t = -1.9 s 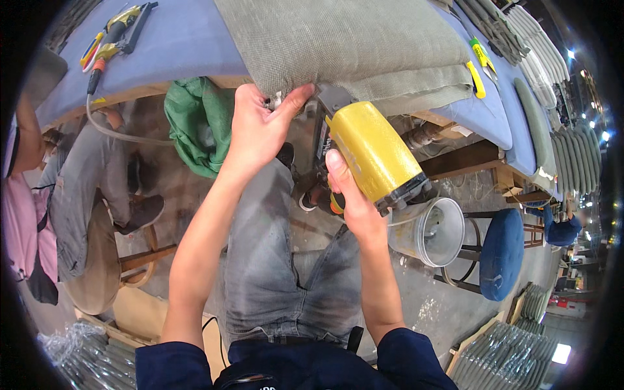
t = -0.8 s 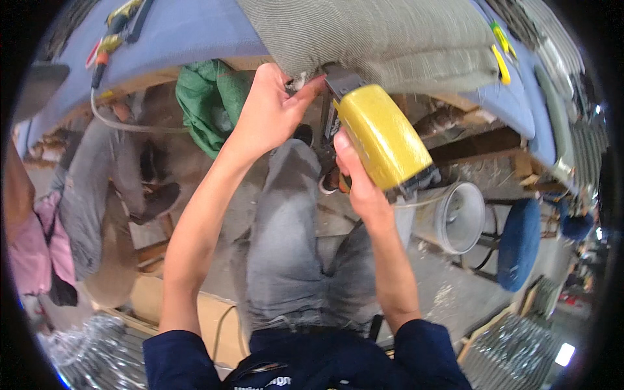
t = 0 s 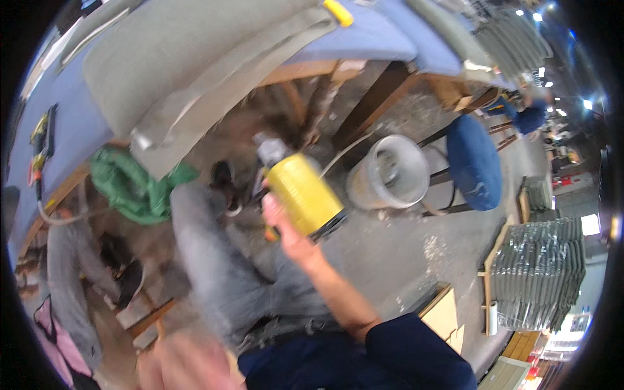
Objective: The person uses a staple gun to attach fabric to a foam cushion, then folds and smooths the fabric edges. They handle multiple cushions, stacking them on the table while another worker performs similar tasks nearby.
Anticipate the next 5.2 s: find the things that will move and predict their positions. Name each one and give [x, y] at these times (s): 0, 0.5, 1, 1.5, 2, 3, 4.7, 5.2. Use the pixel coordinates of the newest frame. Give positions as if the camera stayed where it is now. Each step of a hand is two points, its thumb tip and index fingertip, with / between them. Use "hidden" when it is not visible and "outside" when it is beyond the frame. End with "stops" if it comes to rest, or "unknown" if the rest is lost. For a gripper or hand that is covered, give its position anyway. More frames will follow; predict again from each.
yellow pneumatic staple gun: [298, 192] [309, 194] [319, 204] [302, 218] [382, 185] hidden hidden [386, 16]
grey-green cushion with white edge: [195, 63] [195, 63] [195, 63] [195, 63] [195, 63] [195, 63] [195, 63] [171, 28]
left hand: [147, 303]/[173, 197] [132, 240]/[173, 182] [141, 266]/[180, 196] outside/[466, 235] [108, 181]/[184, 116] [209, 258]/[211, 260] [219, 278]/[215, 270] [94, 179]/[95, 169]
right hand: [260, 202]/[262, 192] [274, 198]/[273, 181] [282, 209]/[281, 189] [264, 221]/[267, 218] [365, 182]/[353, 160] unknown

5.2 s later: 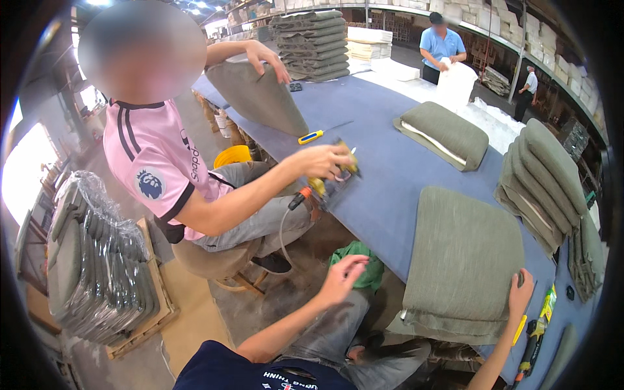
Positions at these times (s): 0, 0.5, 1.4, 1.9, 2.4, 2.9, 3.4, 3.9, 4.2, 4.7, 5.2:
grey-green cushion with white edge: [463, 261] [450, 269] [445, 275] [441, 277] [437, 271] [439, 270] [439, 270] [439, 270] [439, 270] [439, 270] [445, 277]
yellow utility knife: [519, 330] [519, 330] [519, 330] [526, 309] [475, 308] [433, 296] [396, 283] [394, 278] [398, 284] [433, 321] [491, 348]
grey-green fabric strip: hidden hidden hidden hidden hidden hidden hidden hidden hidden [378, 314] [395, 312]
left hand: [361, 268]/[364, 259] [398, 258]/[393, 241] [380, 239]/[375, 237] [378, 244]/[373, 241] [372, 279]/[369, 271] [379, 275]/[376, 276] [381, 273]/[381, 272] [379, 273]/[378, 274] [376, 279]/[374, 279] [350, 309]/[348, 310] [377, 301]/[378, 285]
right hand: [519, 278]/[525, 271] [516, 283]/[516, 292] [519, 309]/[519, 312] [533, 295]/[531, 293] [481, 293]/[487, 280] [428, 292]/[432, 272] [401, 290]/[387, 268] [397, 291]/[380, 267] [400, 294]/[382, 272] [438, 330]/[420, 307] [485, 346]/[494, 338]

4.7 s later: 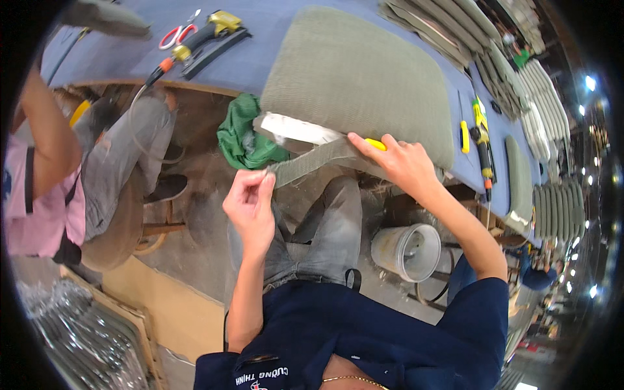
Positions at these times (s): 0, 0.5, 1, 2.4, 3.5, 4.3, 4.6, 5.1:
yellow utility knife: [375, 144] [455, 158] [434, 181] [379, 149] [398, 166] [402, 168] [424, 179] [405, 169]
grey-green fabric strip: [307, 163] [326, 151] [314, 134] [321, 152] [323, 168] [350, 179] [367, 170] [384, 181]
left hand: [272, 175]/[269, 177] [298, 147]/[287, 127] [295, 108]/[279, 95] [315, 150]/[297, 158] [313, 173]/[296, 182] [341, 180]/[315, 191] [351, 171]/[344, 153] [381, 175]/[373, 173]
right hand: [387, 153]/[352, 133] [449, 156]/[453, 146] [440, 165]/[434, 170] [386, 161]/[357, 133] [401, 174]/[376, 147] [411, 178]/[383, 154] [423, 191]/[406, 163] [415, 183]/[390, 158]

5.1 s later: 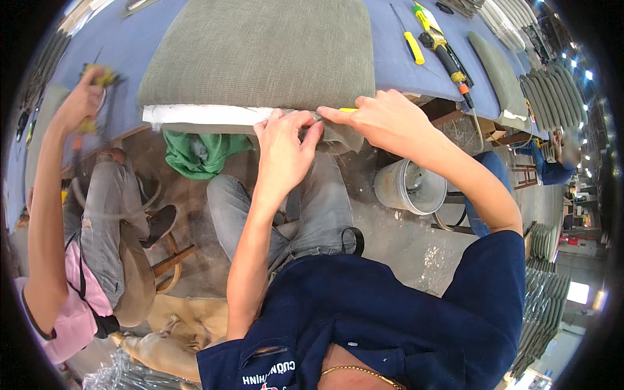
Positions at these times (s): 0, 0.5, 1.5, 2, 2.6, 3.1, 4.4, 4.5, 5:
grey-green cushion with white edge: [261, 57] [261, 57] [261, 57] [261, 57] [261, 57] [261, 57] [258, 56] [254, 56] [297, 38]
yellow utility knife: [348, 110] [381, 125] [302, 121] [258, 122] [396, 36] [374, 37] stops
grey-green fabric strip: [327, 135] [338, 143] [252, 184] [234, 212] [248, 238] [347, 193] hidden hidden hidden
left hand: [319, 130]/[311, 132] [339, 141]/[322, 127] [248, 179]/[243, 197] [218, 207]/[220, 223] [247, 274]/[229, 267] [329, 201]/[330, 182] [239, 207]/[226, 203] [237, 208]/[225, 204] [240, 203]/[229, 199]
right hand: [364, 121]/[322, 108] [387, 138]/[355, 116] [264, 119]/[234, 103] [250, 130]/[227, 116] [358, 62]/[362, 48] [357, 191]/[355, 177] [268, 102]/[260, 102] [265, 100]/[257, 100] [352, 67]/[344, 57]

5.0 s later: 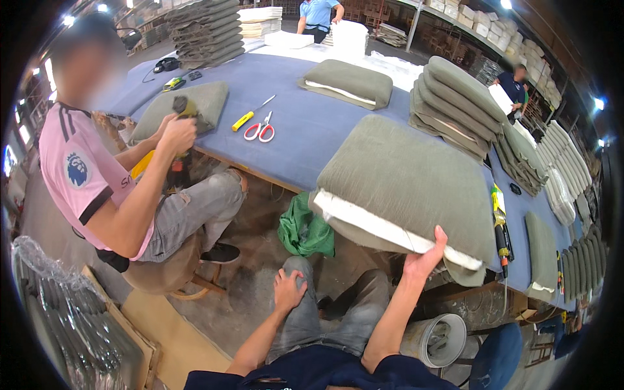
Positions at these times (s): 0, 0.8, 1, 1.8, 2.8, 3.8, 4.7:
grey-green cushion with white edge: [408, 190] [353, 75] stops
grey-green cushion with loose cover: [468, 86] [468, 86] [468, 86] [468, 86] [468, 86] [470, 87] [437, 82]
left hand: [306, 284]/[300, 276] [303, 288]/[297, 279] [300, 291]/[294, 281] [357, 184]/[322, 152] [364, 183]/[327, 149] [362, 215]/[342, 195] [381, 107]/[337, 115]
right hand: [439, 228]/[436, 220] [360, 152]/[362, 144] [381, 172]/[381, 162] [372, 167]/[370, 165] [354, 106]/[353, 111] [453, 94]/[451, 74] [468, 63]/[455, 67]

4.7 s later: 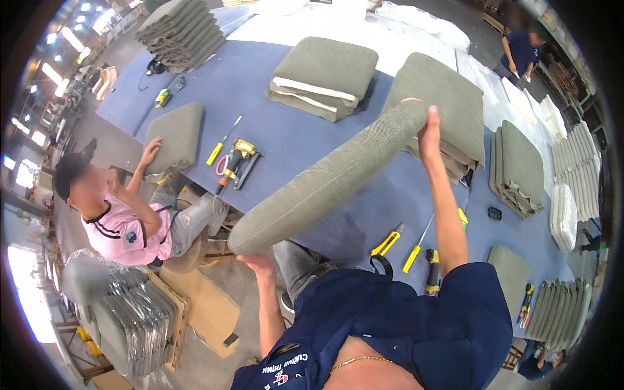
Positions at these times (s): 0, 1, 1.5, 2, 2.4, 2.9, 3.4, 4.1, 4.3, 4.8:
grey-green cushion with loose cover: [330, 177] [356, 179] [353, 206] [368, 192] [362, 196] [307, 190] [344, 191] [356, 192] [356, 191] [366, 193]
left hand: [236, 250]/[237, 221] [285, 255]/[267, 233] [304, 257]/[297, 229] [363, 224]/[340, 176] [343, 253]/[324, 200] [229, 237]/[219, 228] [315, 171]/[326, 158] [337, 90]/[344, 89] [368, 69]/[368, 86] [359, 87]/[370, 90]
right hand: [422, 110]/[406, 110] [407, 133]/[389, 135] [386, 158]/[378, 153] [418, 128]/[413, 117] [401, 125]/[387, 142] [381, 152]/[373, 148] [361, 183]/[356, 152] [382, 117]/[390, 96] [376, 64]/[361, 61] [365, 77]/[354, 92]

